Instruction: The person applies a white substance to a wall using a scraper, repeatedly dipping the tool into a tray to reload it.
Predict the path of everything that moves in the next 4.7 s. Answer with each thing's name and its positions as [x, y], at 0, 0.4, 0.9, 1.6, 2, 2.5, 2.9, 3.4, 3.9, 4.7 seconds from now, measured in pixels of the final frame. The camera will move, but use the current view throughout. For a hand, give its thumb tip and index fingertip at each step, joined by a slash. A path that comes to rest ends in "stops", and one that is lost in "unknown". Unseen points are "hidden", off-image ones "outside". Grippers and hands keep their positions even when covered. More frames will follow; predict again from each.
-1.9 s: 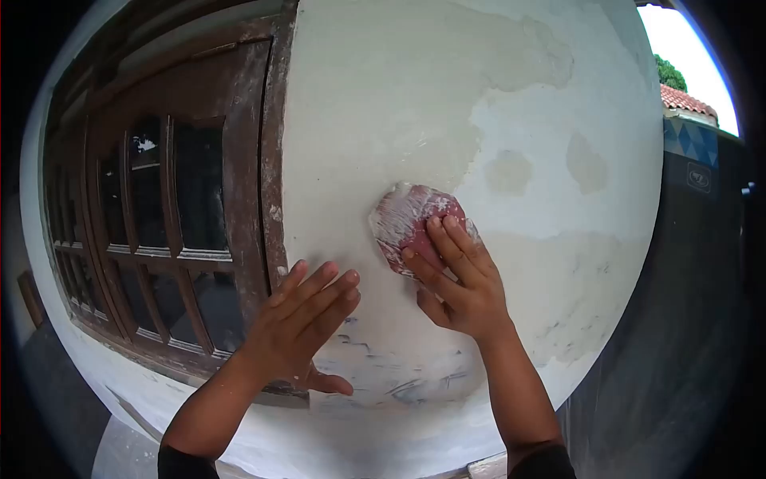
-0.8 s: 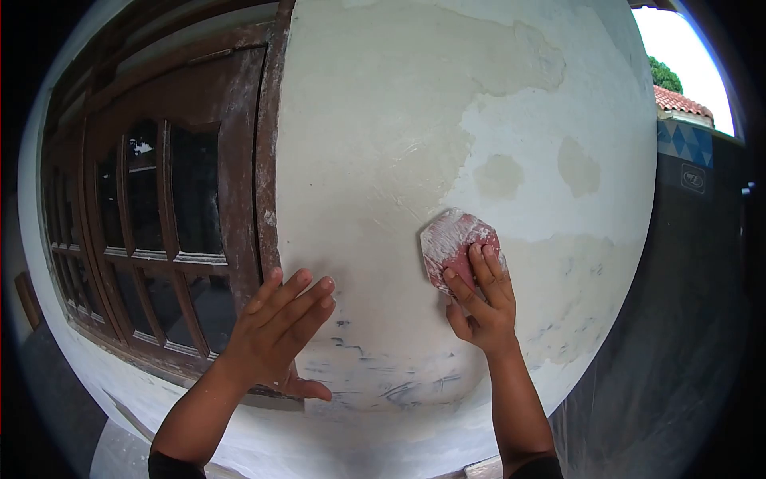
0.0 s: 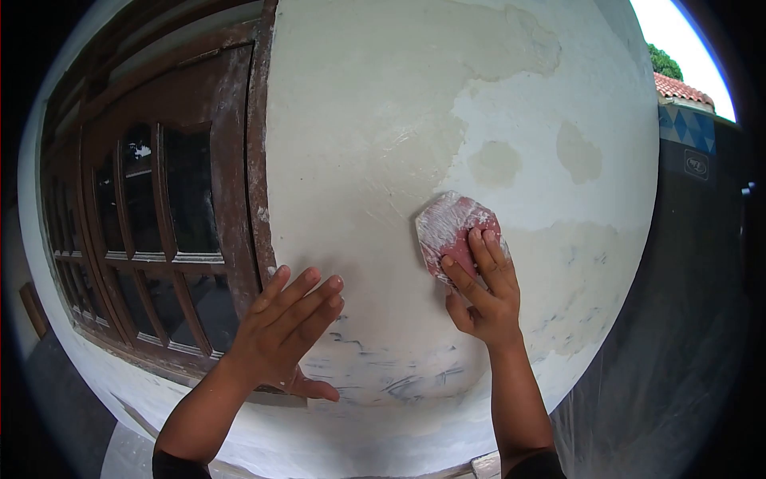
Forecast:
red plastic putty scraper: [460, 238] [452, 235] [431, 210] [432, 221] [429, 235] [455, 251] [403, 210] [416, 216] [449, 196] [398, 247]
left hand: [346, 401]/[337, 300] [343, 400]/[332, 301] [348, 398]/[337, 296] [350, 399]/[341, 296] [346, 388]/[335, 291] [335, 383]/[320, 288] [327, 394]/[314, 297] [315, 405]/[305, 306] [306, 403]/[293, 307] unknown
right hand: [460, 285]/[445, 260] [453, 283]/[438, 259] [439, 261]/[419, 234] [443, 268]/[423, 244] [437, 281]/[415, 259] [471, 280]/[469, 269] [428, 214]/[433, 219] [449, 221]/[450, 220] [461, 232]/[463, 200] [408, 283]/[391, 253]

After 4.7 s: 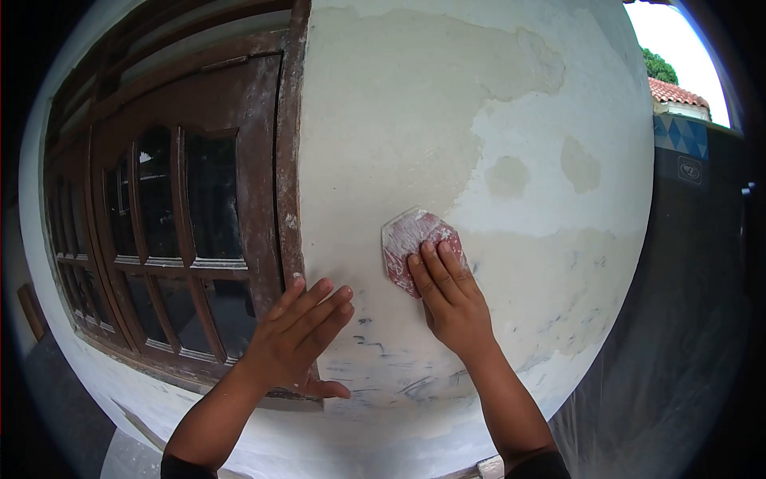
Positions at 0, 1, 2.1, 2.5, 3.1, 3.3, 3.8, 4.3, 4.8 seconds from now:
red plastic putty scraper: [423, 253] [444, 249] [442, 247] [439, 251] [490, 414] [515, 442] [572, 475] outside outside
right hand: [431, 286]/[417, 259] [448, 283]/[439, 255] [446, 281]/[440, 252] [446, 282]/[439, 255] [497, 431]/[494, 423] [525, 455]/[519, 449] [579, 476]/[575, 476] outside outside

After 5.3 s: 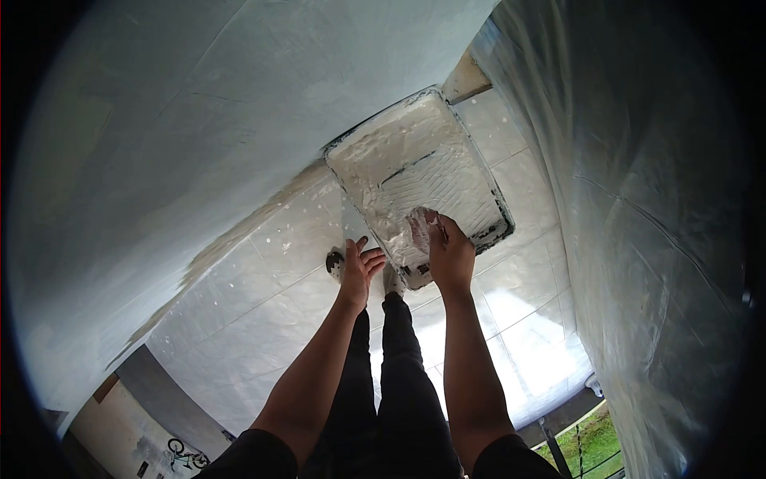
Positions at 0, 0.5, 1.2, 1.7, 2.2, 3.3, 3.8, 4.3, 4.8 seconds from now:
red plastic putty scraper: [423, 229] [394, 227] [392, 227] [389, 202] [393, 211] [400, 212] [412, 222] [385, 253] [386, 288]
left hand: [345, 239]/[366, 239] [343, 242]/[366, 239] [344, 240]/[366, 240] [345, 241]/[366, 239] [343, 242]/[366, 240] [343, 243]/[364, 239] [339, 242]/[363, 241] [318, 230]/[367, 235] [317, 221]/[365, 232]
right hand: [433, 226]/[437, 216] [404, 222]/[402, 210] [397, 227]/[400, 214] [401, 196]/[400, 186] [409, 227]/[399, 221] [408, 234]/[399, 224] [415, 250]/[405, 236] [378, 274]/[376, 257] [382, 307]/[378, 297]

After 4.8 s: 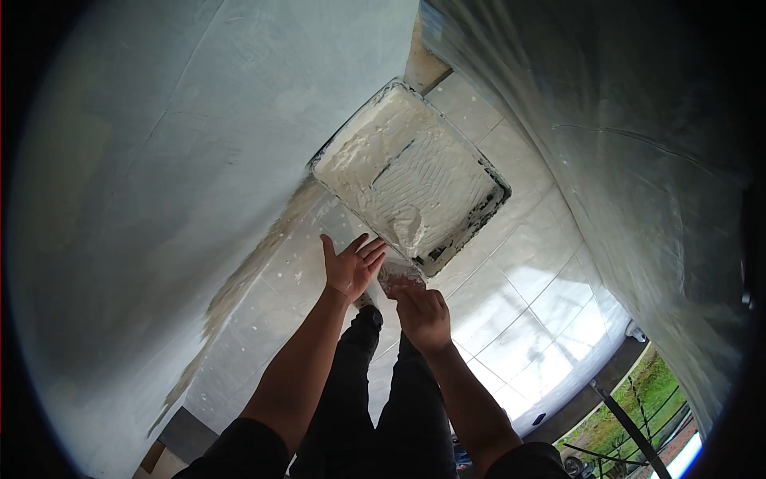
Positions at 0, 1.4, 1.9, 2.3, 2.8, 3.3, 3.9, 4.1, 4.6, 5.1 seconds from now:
red plastic putty scraper: [402, 279] [422, 238] [411, 237] [403, 226] [397, 215] [455, 299] hidden hidden hidden hidden
left hand: [319, 234]/[369, 235] [325, 248]/[369, 242] [328, 255]/[373, 244] [331, 259]/[375, 244] [332, 256]/[369, 246] [270, 357]/[330, 303] unknown
right hand: [403, 300]/[396, 290] [435, 229]/[435, 227] [421, 224]/[422, 223] [408, 205]/[413, 208] [406, 200]/[407, 205] [501, 307]/[479, 271] unknown

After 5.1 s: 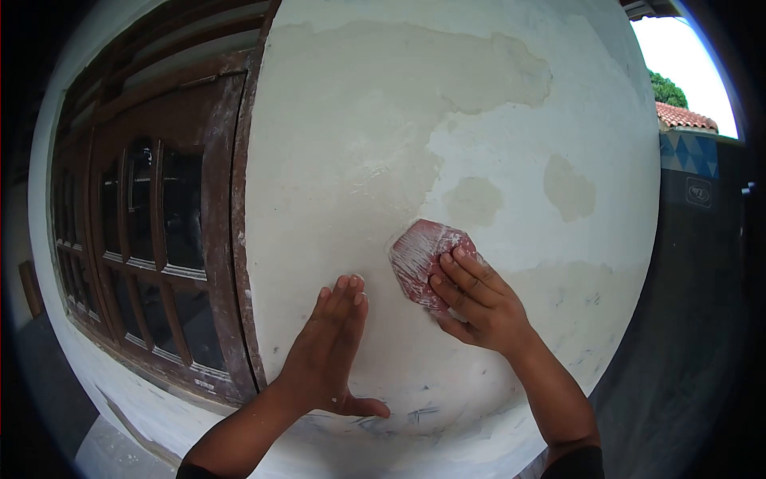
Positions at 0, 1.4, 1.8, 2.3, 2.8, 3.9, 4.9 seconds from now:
red plastic putty scraper: [434, 265] [428, 261] [441, 264] [453, 255] [445, 241] [433, 251] [458, 266]
right hand: [441, 310]/[434, 279] [445, 307]/[427, 279] [454, 308]/[438, 280] [463, 300]/[449, 270] [460, 287]/[442, 255] [447, 299]/[428, 265] [467, 310]/[448, 283]

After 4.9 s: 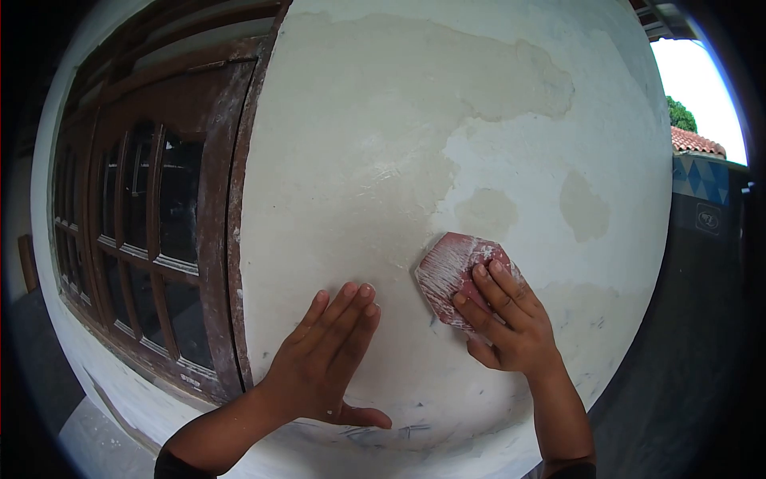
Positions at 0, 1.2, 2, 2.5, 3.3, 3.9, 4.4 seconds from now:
red plastic putty scraper: [466, 281] [467, 282] [467, 282] [438, 274] [426, 268] [460, 287] [467, 264]
right hand: [471, 329]/[454, 300] [476, 325]/[459, 301] [475, 327]/[458, 302] [453, 320]/[430, 297] [440, 317]/[418, 293] [467, 329]/[451, 306] [463, 317]/[453, 282]

